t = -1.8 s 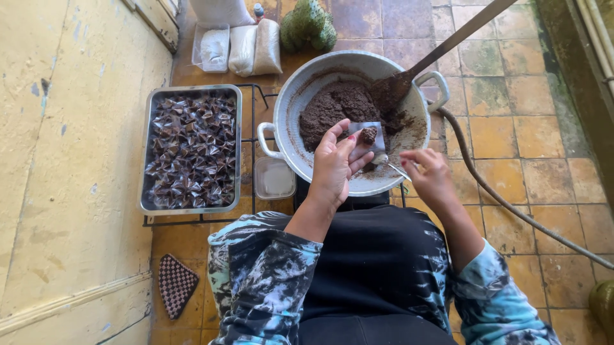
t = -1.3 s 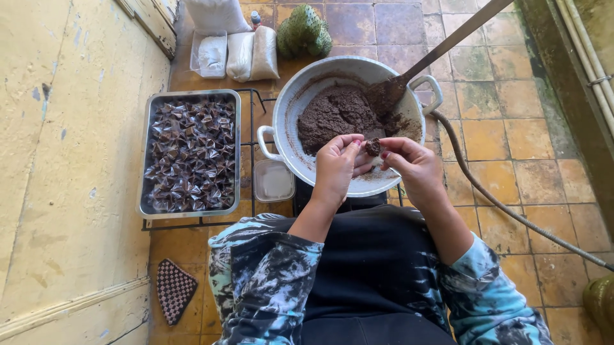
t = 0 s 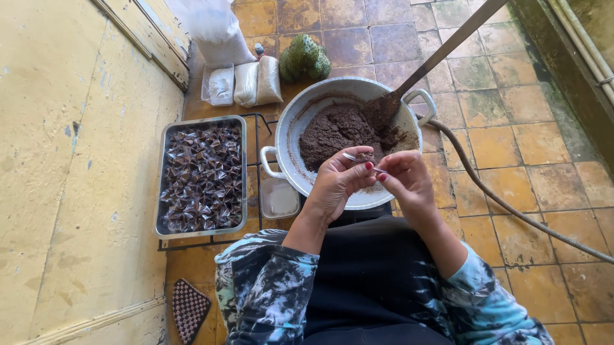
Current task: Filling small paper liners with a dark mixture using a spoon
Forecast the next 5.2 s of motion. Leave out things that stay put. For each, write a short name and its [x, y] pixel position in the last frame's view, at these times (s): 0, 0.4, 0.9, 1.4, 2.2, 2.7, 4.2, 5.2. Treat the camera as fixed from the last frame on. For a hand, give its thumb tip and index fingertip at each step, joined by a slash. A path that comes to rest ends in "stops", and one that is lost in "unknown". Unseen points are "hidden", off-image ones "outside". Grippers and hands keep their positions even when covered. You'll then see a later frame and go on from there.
small clear wrapper for dark filling: [366, 160] [368, 167] [379, 168] [386, 170] [380, 162] [380, 171] [375, 159] [378, 163]
left hand: [370, 165]/[370, 150] [368, 162]/[366, 151] [377, 169]/[379, 156] [381, 172]/[384, 160] [377, 162]/[377, 151] [370, 164]/[375, 159] [366, 159]/[369, 148] [370, 161]/[370, 154]
right hand: [380, 176]/[387, 160] [381, 170]/[384, 165] [389, 169]/[386, 150] [402, 166]/[375, 149] [381, 167]/[387, 155] [390, 163]/[384, 162] [382, 164]/[381, 149] [388, 161]/[382, 154]

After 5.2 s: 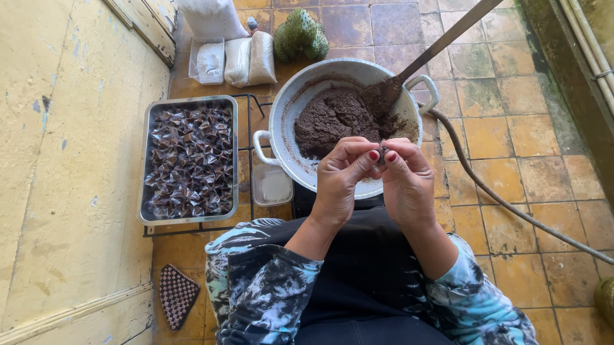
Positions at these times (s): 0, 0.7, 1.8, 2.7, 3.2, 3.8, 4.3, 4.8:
small clear wrapper for dark filling: [382, 154] [378, 153] [383, 155] [383, 157] [357, 133] [171, 174] hidden hidden
left hand: [374, 152]/[374, 144] [362, 144]/[370, 145] [379, 156]/[378, 146] [378, 157]/[377, 146] [347, 135]/[348, 126] [174, 181]/[173, 174] [213, 132]/[212, 127] [278, 189]/[272, 179]
right hand: [392, 153]/[386, 144] [397, 149]/[389, 143] [396, 153]/[389, 149] [393, 154]/[389, 150] [417, 177]/[409, 160] [420, 223]/[404, 213] [458, 226]/[441, 217] [491, 241]/[474, 237]

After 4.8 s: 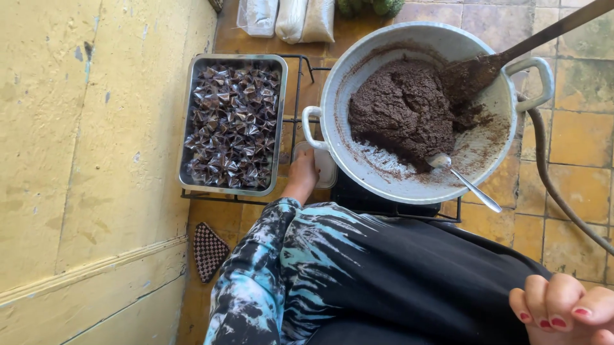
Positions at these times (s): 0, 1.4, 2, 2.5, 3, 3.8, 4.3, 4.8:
metal spoon: [463, 180] [463, 180] [463, 180] [427, 163] [393, 159] [414, 165] [418, 168] [430, 176]
small clear wrapper for dark filling: hidden hidden [378, 118] [378, 114] [387, 115] [393, 118] [395, 117] [390, 109]
left hand: [318, 170]/[314, 157] [301, 183]/[291, 153] [364, 129]/[383, 109] [362, 129]/[379, 112] [373, 125]/[386, 112] [378, 127]/[394, 114] [381, 124]/[398, 112] [380, 125]/[395, 107]
right hand: [608, 332]/[582, 319] outside [473, 208]/[495, 177] [437, 178]/[427, 173] [400, 180]/[398, 173] [426, 176]/[423, 170] [439, 177]/[433, 172] [457, 178]/[449, 176]

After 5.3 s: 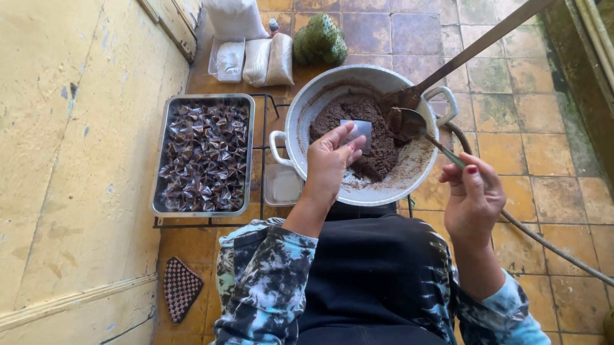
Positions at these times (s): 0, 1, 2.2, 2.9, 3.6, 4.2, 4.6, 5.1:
metal spoon: [429, 137] [402, 150] [408, 149] [414, 148] [404, 178] hidden hidden hidden
small clear wrapper for dark filling: [357, 134] [366, 140] [366, 136] [365, 138] [375, 147] [387, 164] [392, 166] [394, 162]
left hand: [351, 148]/[353, 124] [362, 149]/[353, 126] [365, 151]/[353, 121] [361, 151]/[348, 119] [357, 146]/[355, 134] [372, 156]/[377, 152] [375, 163]/[382, 156] [402, 173]/[403, 154]
right hand: [472, 169]/[466, 156] [422, 196]/[423, 181] [438, 190]/[437, 174] [447, 189]/[445, 173] [412, 178]/[407, 168] [399, 171]/[398, 157] [408, 172]/[400, 155] [415, 175]/[415, 152]

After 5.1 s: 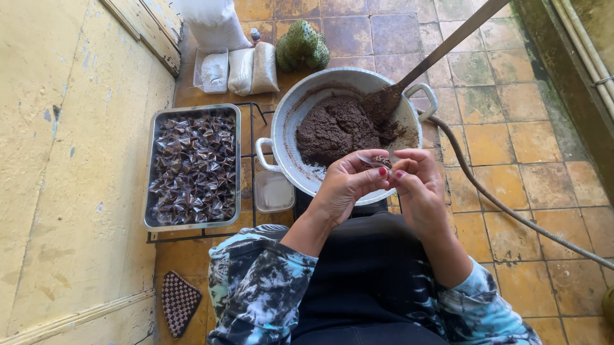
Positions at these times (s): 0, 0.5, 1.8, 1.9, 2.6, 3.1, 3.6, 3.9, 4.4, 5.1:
small clear wrapper for dark filling: [378, 162] [377, 164] [393, 180] [392, 181] [383, 171] [385, 178] [383, 175] [391, 178] [383, 163] [384, 165]
left hand: [386, 172]/[386, 153] [378, 163]/[380, 152] [394, 188]/[397, 170] [394, 188]/[395, 168] [367, 156]/[380, 153] [378, 168]/[381, 165] [376, 165]/[380, 164] [382, 167]/[384, 165] [371, 158]/[372, 153] [376, 160]/[378, 149]
right hand: [400, 173]/[398, 151] [395, 173]/[400, 170] [412, 176]/[379, 154] [408, 176]/[377, 152] [396, 168]/[398, 165] [397, 169]/[392, 168] [397, 167]/[397, 168] [404, 164]/[398, 167] [392, 175]/[394, 154] [396, 170]/[394, 158]

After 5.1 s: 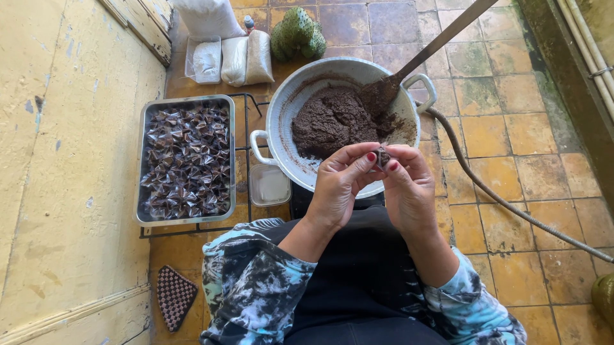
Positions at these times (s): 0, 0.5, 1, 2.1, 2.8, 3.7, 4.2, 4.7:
left hand: [373, 153]/[376, 142] [377, 156]/[378, 146] [375, 158]/[376, 147] [379, 165]/[376, 154] [377, 163]/[373, 160] [374, 158]/[365, 138] [378, 163]/[376, 153] [380, 164]/[376, 148]
right hand: [394, 163]/[392, 151] [393, 161]/[389, 146] [404, 160]/[393, 146] [396, 161]/[388, 155] [397, 162]/[390, 156] [393, 162]/[379, 156] [398, 162]/[395, 160] [394, 163]/[390, 157]

